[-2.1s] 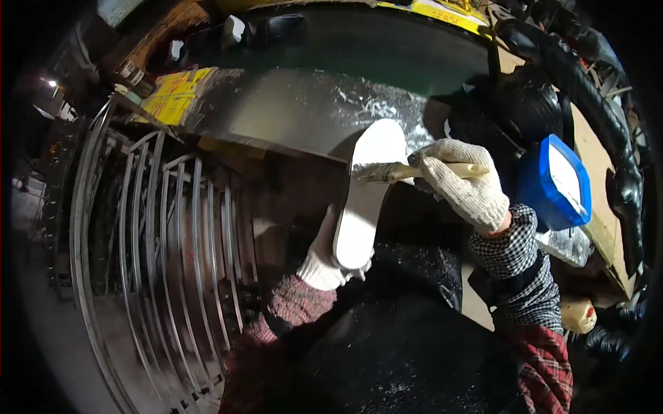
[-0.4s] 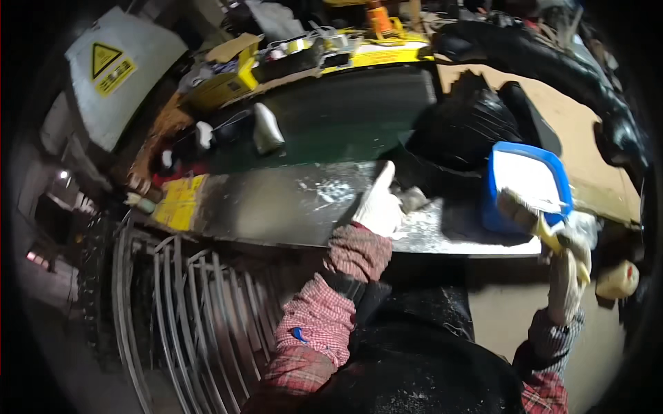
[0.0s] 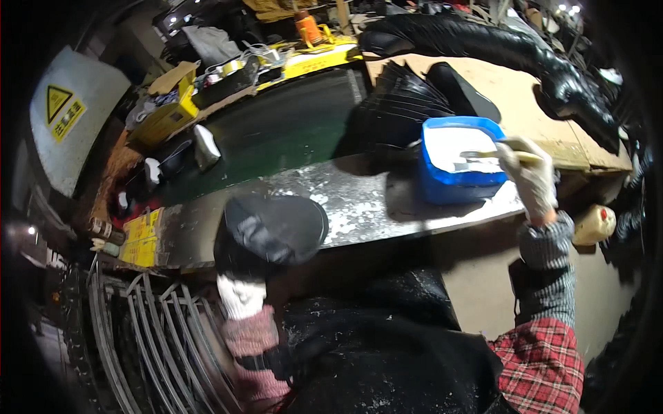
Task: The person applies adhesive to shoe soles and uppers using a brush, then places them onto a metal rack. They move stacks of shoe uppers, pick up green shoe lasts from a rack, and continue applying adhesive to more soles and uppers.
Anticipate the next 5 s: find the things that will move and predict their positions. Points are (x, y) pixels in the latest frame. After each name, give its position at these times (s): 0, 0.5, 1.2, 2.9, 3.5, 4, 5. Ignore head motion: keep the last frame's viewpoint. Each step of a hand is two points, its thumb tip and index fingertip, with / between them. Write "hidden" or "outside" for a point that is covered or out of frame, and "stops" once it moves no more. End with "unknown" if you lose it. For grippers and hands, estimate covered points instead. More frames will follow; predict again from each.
glue brush with pale handle: (491, 155) (307, 200) (237, 327) (274, 209) (246, 199) (229, 222) (505, 149)
green shoe last with white sole: hidden hidden hidden hidden (278, 377) (251, 343) (294, 267)
black shoe upper: (269, 234) (313, 257) (301, 231) hidden hidden hidden (190, 160)
left hand: (221, 258)/(231, 258) (302, 275)/(300, 260) (291, 258)/(297, 271) (289, 392)/(289, 389) (299, 367)/(299, 372) (266, 351)/(272, 342) (274, 288)/(312, 287)
right hand: (502, 153)/(504, 151) (337, 205)/(328, 188) (259, 351)/(248, 331) (300, 242)/(295, 223) (283, 236)/(265, 230) (250, 255)/(234, 245) (520, 148)/(515, 147)

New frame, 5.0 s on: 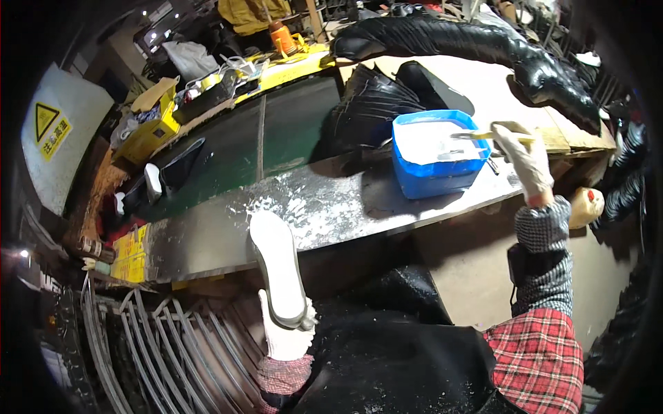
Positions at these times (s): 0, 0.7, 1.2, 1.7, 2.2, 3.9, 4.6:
glue brush with pale handle: (481, 136) (322, 268) (290, 267) (304, 290) (287, 214) (275, 60) (260, 193)
green shoe last with white sole: (278, 267) (307, 270) (301, 259) (299, 265) (306, 276) (182, 159) (182, 159)
stack of black shoe uppers: (371, 110) (371, 110) (371, 110) (371, 110) (371, 110) (295, 131) (145, 242)
left hand: (260, 290)/(297, 287) (272, 300)/(305, 288) (266, 290)/(296, 282) (262, 297)/(297, 294) (273, 302)/(294, 288) (247, 156)/(276, 141) (181, 242)/(163, 231)
right hand: (496, 133)/(491, 134) (323, 243)/(323, 242) (292, 279)/(297, 271) (326, 283)/(319, 270) (316, 235)/(297, 226) (292, 103)/(289, 91) (279, 212)/(278, 202)

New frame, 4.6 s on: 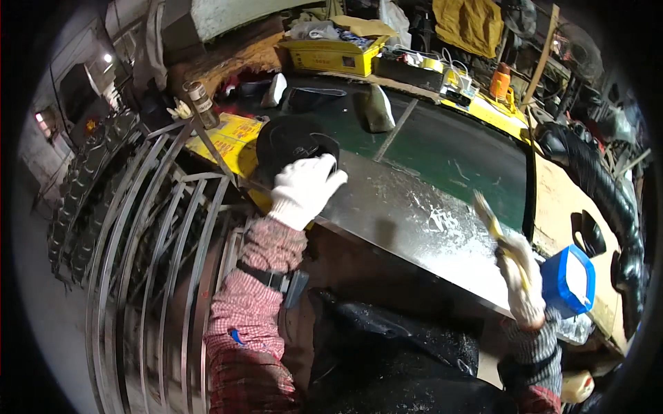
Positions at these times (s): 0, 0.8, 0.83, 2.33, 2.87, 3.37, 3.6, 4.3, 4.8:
glue brush with pale handle: (496, 230) (593, 290) (595, 288) (521, 297) (488, 294) (454, 219) (441, 200) (431, 207) (570, 255)
green shoe last with white sole: hidden hidden hidden hidden hidden hidden hidden (282, 322) (366, 284)
black shoe upper: hidden (411, 247) (408, 252) (423, 252) (394, 155) hidden hidden hidden (379, 112)
stack of black shoe uppers: (295, 150) (313, 165) stops
left hand: (342, 185)/(326, 157) (426, 269)/(425, 266) (425, 279)/(423, 260) (443, 279)/(431, 283) (418, 189)/(413, 181) (303, 366)/(298, 359) (278, 374)/(271, 376) (274, 334)/(284, 328) (331, 334)/(372, 307)
right hand: (506, 259)/(503, 248) (598, 294)/(597, 292) (601, 298)/(601, 295) (538, 300)/(534, 300) (508, 305)/(505, 300) (441, 267)/(444, 243) (432, 255)/(428, 235) (409, 259)/(412, 240) (567, 278)/(572, 264)

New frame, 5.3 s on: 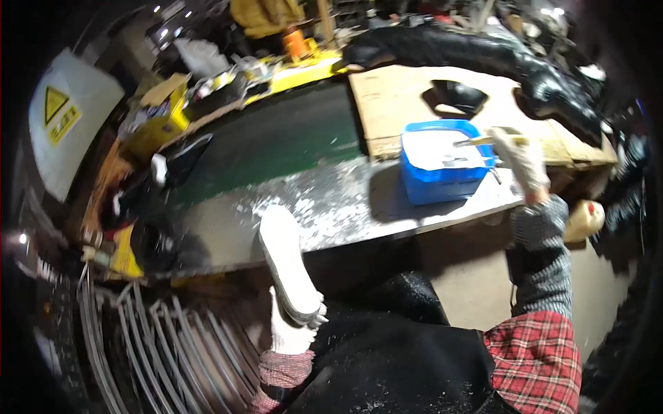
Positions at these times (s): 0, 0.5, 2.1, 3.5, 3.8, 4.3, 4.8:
glue brush with pale handle: (481, 141) (296, 194) (315, 243) (484, 124) (501, 156) (366, 199) (257, 287)
green shoe last with white sole: (290, 264) (264, 272) (257, 277) (188, 140) stops
black shoe upper: hidden hidden hidden (129, 223) (261, 230) (270, 249) (289, 201)
left hand: (267, 286)/(309, 283) (275, 300)/(317, 295) (274, 303)/(298, 296) (131, 271)/(133, 263) (263, 247)/(267, 247) (281, 269)/(283, 265) (282, 235)/(283, 233)
right hand: (496, 133)/(494, 136) (309, 199)/(309, 192) (334, 248)/(314, 238) (495, 135)/(493, 126) (509, 158)/(510, 155) (383, 201)/(376, 199) (283, 314)/(266, 288)

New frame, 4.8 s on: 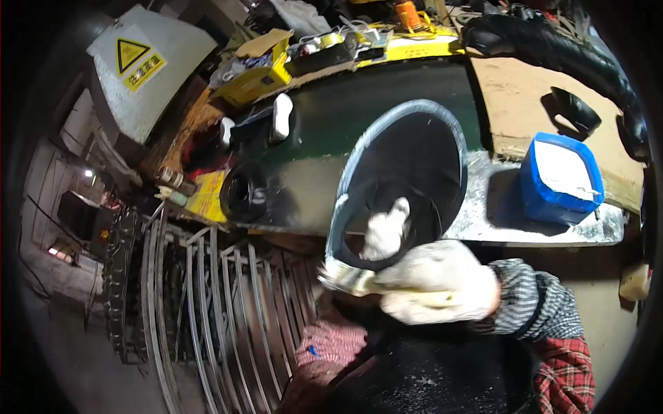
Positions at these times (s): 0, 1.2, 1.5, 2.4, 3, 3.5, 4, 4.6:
glue brush with pale handle: (369, 284) (435, 208) (349, 183) (328, 181) (317, 180) (584, 123) (591, 183) (411, 245)
green shoe last with white sole: hidden hidden hidden hidden (295, 312) (297, 259) (374, 245) (364, 252)
black shoe upper: (399, 186) (261, 127) stops
left hand: (385, 220)/(384, 218) (304, 156)/(305, 158) (339, 374)/(333, 371) (334, 362)/(332, 367) (305, 319)/(316, 313) (296, 300)/(340, 261) (339, 260)/(382, 272) (340, 275)/(374, 270)
right hand: (392, 316)/(378, 286) (460, 225)/(455, 212) (356, 206)/(348, 182) (440, 166)/(438, 143) (336, 228)/(326, 207) (597, 149)/(591, 129) (607, 177)/(600, 177) (429, 241)/(421, 235)

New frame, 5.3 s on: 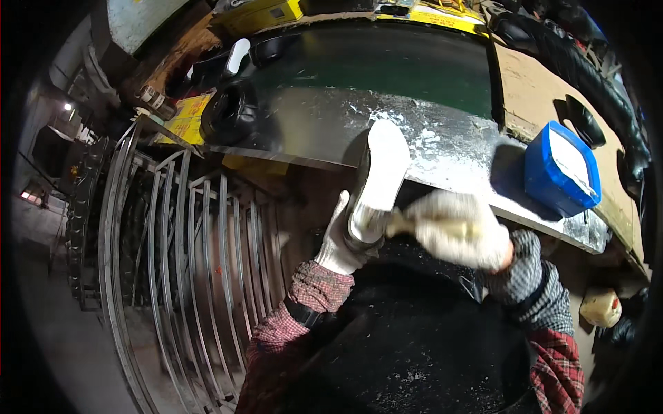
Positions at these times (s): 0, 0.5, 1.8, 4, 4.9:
glue brush with pale handle: (406, 224) (358, 136) (603, 206) (453, 160) (384, 119)
green shoe last with white sole: (378, 181) (351, 118) (278, 38) stops
black shoe upper: hidden hidden (400, 156) (341, 38) (341, 38)
left hand: (339, 193)/(374, 196) (307, 114)/(339, 119) (386, 176)/(392, 174) (303, 94)/(307, 87) (202, 368)/(200, 380)
right hand: (424, 238)/(415, 221) (387, 166)/(372, 150) (606, 207)/(606, 205) (475, 177)/(472, 164) (412, 120)/(403, 107)

